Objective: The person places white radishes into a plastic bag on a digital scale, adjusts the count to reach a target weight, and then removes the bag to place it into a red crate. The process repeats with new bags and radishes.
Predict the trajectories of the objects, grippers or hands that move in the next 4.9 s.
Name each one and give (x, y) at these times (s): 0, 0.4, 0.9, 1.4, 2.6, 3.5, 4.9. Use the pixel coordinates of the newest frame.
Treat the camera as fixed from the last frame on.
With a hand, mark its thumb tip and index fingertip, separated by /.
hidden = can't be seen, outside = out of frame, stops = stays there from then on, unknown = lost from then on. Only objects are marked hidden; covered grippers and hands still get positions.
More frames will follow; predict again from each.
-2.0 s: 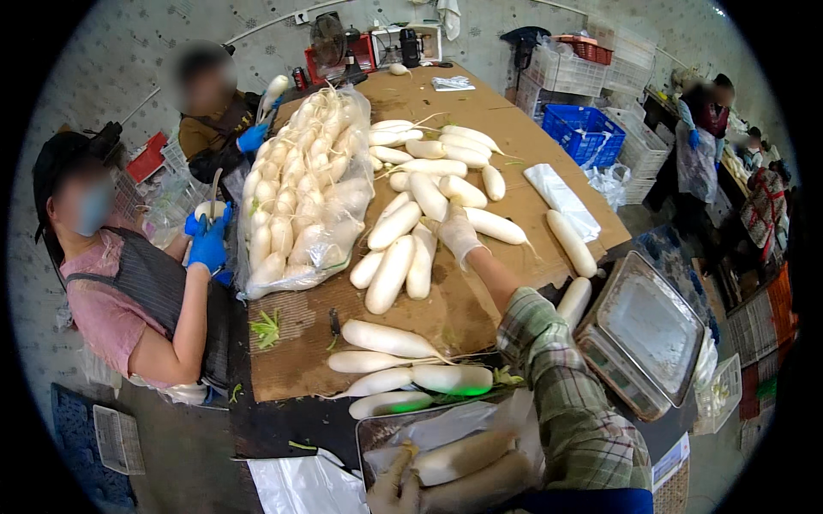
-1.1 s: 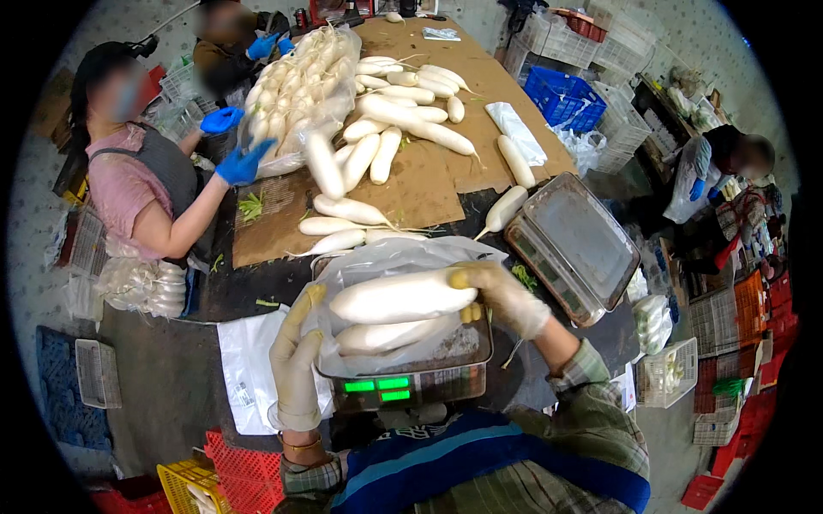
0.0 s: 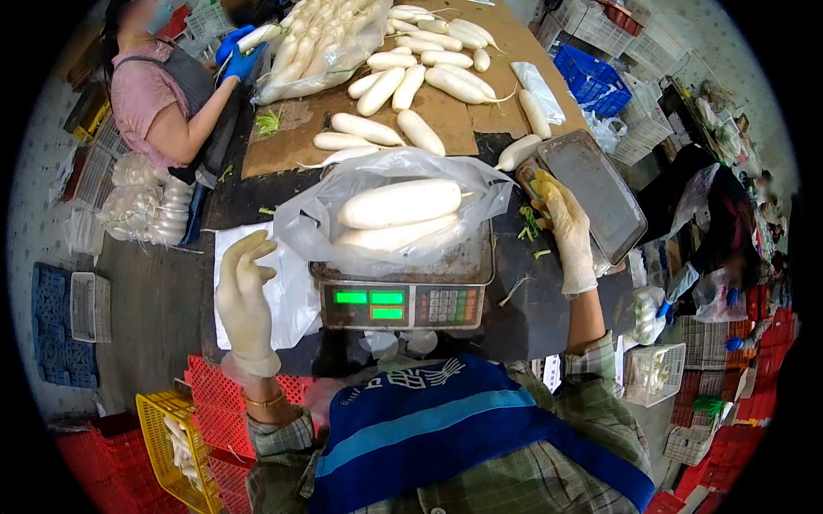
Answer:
translucent plastic bag: (392, 216) (394, 208) (425, 210) (411, 218) (405, 228) (397, 211) (434, 214)
white radish: (341, 141) (341, 141) (341, 141) (341, 141) (348, 138) (383, 238) hidden
left hand: (247, 252)/(258, 234) (299, 211)/(300, 219) (272, 194)/(301, 176) (360, 259)/(368, 263) (379, 261)/(385, 256) (266, 251)/(298, 204) (288, 138)/(343, 139)
right hand: (550, 187)/(543, 175) (499, 177)/(497, 180) (570, 187)/(544, 183) (541, 209)/(491, 215) (344, 144)/(348, 128) (384, 271)/(385, 205) (419, 174)/(397, 141)

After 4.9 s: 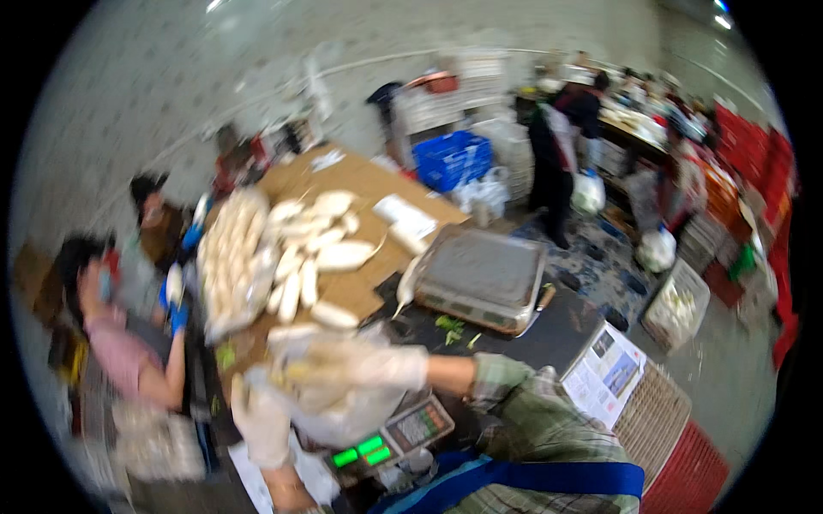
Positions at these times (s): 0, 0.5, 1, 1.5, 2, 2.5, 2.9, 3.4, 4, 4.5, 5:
translucent plastic bag: (337, 385) (354, 401) (343, 372) (341, 401) (328, 399) (337, 403) (335, 399) (331, 396) (325, 437) outside hidden
left hand: (229, 384)/(257, 371) (252, 378)/(285, 372) (258, 402)/(267, 395) (267, 396)/(280, 407) (239, 403)/(273, 377) (293, 392)/(314, 407) (253, 379)/(283, 377) (276, 394)/(269, 386) (310, 435)/(306, 428) outside unknown
right hand: (299, 375)/(283, 359) (269, 376)/(271, 385) (341, 415)/(338, 401) (328, 374)/(323, 364) (315, 384)/(302, 391) (320, 402)/(313, 397) (355, 409)/(353, 405) (354, 404)/(344, 397) (404, 443)/(392, 447) outside outside

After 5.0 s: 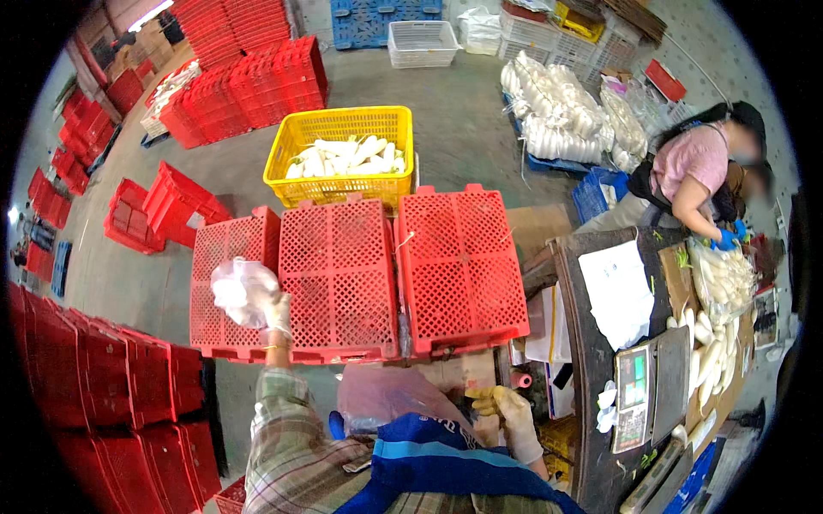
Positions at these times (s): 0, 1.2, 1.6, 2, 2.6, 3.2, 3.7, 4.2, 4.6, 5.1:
translucent plastic bag: (617, 293) (617, 293) (603, 286) (659, 316) (673, 343) (662, 359) (669, 368) (698, 368) (696, 371) (671, 369)
left hand: (292, 294)/(288, 292) (633, 344)/(633, 338) (596, 277)/(600, 261) (635, 336)/(640, 332) (606, 325)/(611, 316) (655, 336)/(650, 338) (665, 353)/(658, 351) (692, 346)/(702, 331) (699, 336)/(703, 333) (676, 324)/(680, 322)
right hand: (499, 391)/(477, 391) (581, 421)/(590, 406) (598, 400)/(608, 386) (648, 349)/(640, 339) (719, 371)/(717, 357) (692, 383)/(688, 378) (682, 383)/(678, 378) (716, 399)/(714, 392) (728, 393)/(742, 386) (709, 367)/(709, 362)

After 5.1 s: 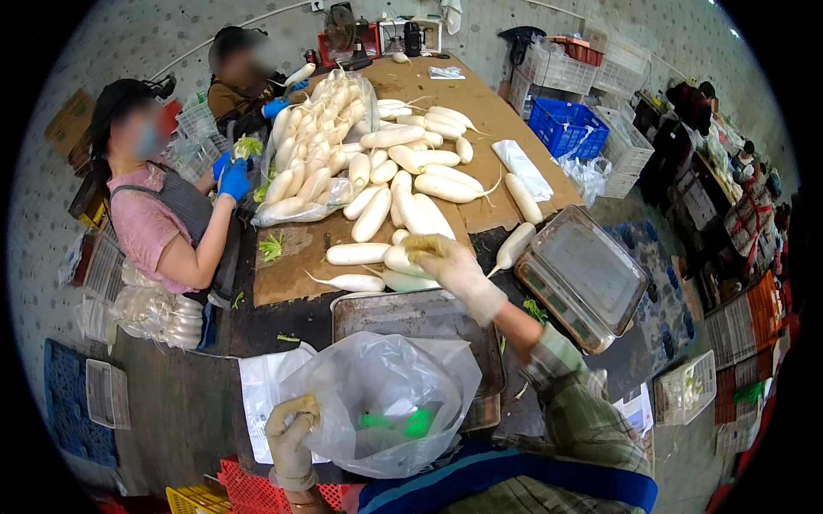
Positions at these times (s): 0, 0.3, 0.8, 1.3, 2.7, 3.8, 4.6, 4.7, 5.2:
translucent plastic bag: (383, 401) (411, 365) (438, 353) (403, 345) (411, 345) (424, 357) (412, 362) stops
white radish: (411, 261) (412, 261) (582, 204) (400, 351) hidden hidden hidden hidden hidden
white radish: (433, 218) (433, 218) (433, 218) (433, 218) (408, 349) (418, 379) stops
white radish: hidden hidden hidden hidden (450, 223) (463, 226) (402, 356) stops
white radish: (403, 238) (403, 238) (403, 238) (403, 238) (403, 238) (403, 238) (403, 238) (403, 238) (425, 253)
left hand: (309, 415)/(309, 399) (334, 392)/(337, 381) (367, 371)/(377, 361) (318, 373)/(320, 336) (305, 368)/(310, 319) (356, 343)/(352, 318) (339, 362)/(337, 337) (360, 363)/(351, 337) (332, 370)/(326, 341)
right hand: (412, 269)/(408, 254) (422, 276)/(421, 245) (535, 284)/(534, 194) (413, 366)/(399, 329) (425, 390)/(419, 309) (477, 233)/(470, 241) (434, 327)/(420, 313) (447, 276)/(440, 271) (432, 256)/(442, 257)

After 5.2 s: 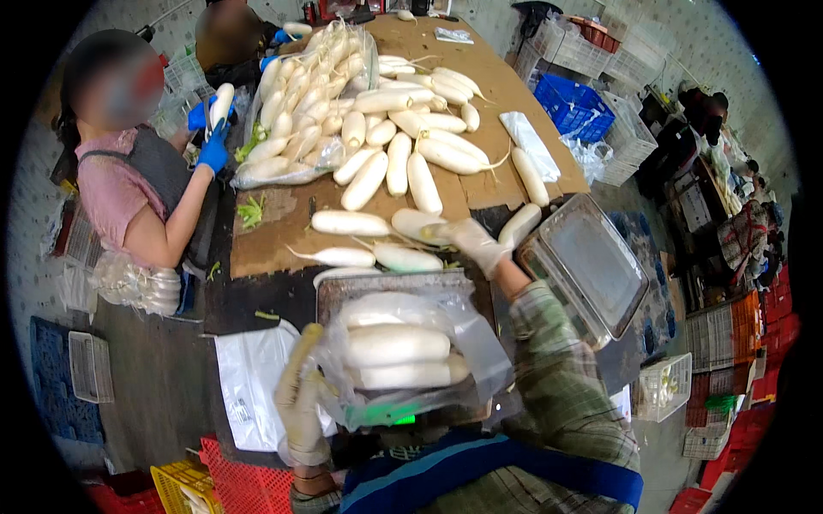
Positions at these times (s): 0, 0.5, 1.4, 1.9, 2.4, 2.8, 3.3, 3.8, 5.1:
translucent plastic bag: (409, 357) (400, 379) (400, 372) (408, 361) (401, 360) (393, 353) (403, 356) (406, 354) (428, 381)
white radish: (422, 227) (403, 395) (406, 399) (406, 399) (395, 378) (431, 390) (525, 324) (523, 337) (523, 337)
left hand: (319, 366)/(311, 332) (286, 413)/(295, 347) (288, 415)/(302, 397) (331, 382)/(340, 376) (306, 400)/(321, 376) (286, 397)/(295, 376) (258, 414)/(279, 388) (332, 387)/(318, 371) (344, 334)/(384, 327)
right hand: (430, 232)/(439, 232) (436, 400)/(421, 363) (493, 383)/(513, 347) (503, 350)/(513, 323) (410, 391)/(409, 364) (451, 408)/(470, 363) (520, 332)/(527, 325) (468, 372)/(485, 334) (378, 353)/(364, 340)

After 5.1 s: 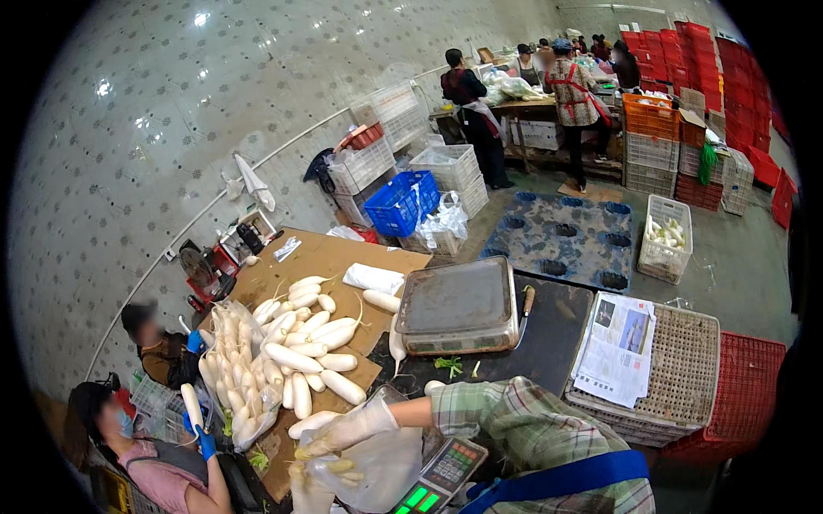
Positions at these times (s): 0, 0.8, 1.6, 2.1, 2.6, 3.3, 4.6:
left hand: (297, 466)/(318, 454) (319, 473)/(324, 477) (320, 469)/(330, 450) (314, 460)/(329, 458) (285, 454)/(308, 442) (309, 463)/(289, 451) unknown
right hand: (302, 460)/(315, 466) (344, 431)/(338, 431) (324, 442)/(317, 445) (339, 453)/(331, 447) (372, 479)/(369, 475) (372, 447)/(357, 439) outside

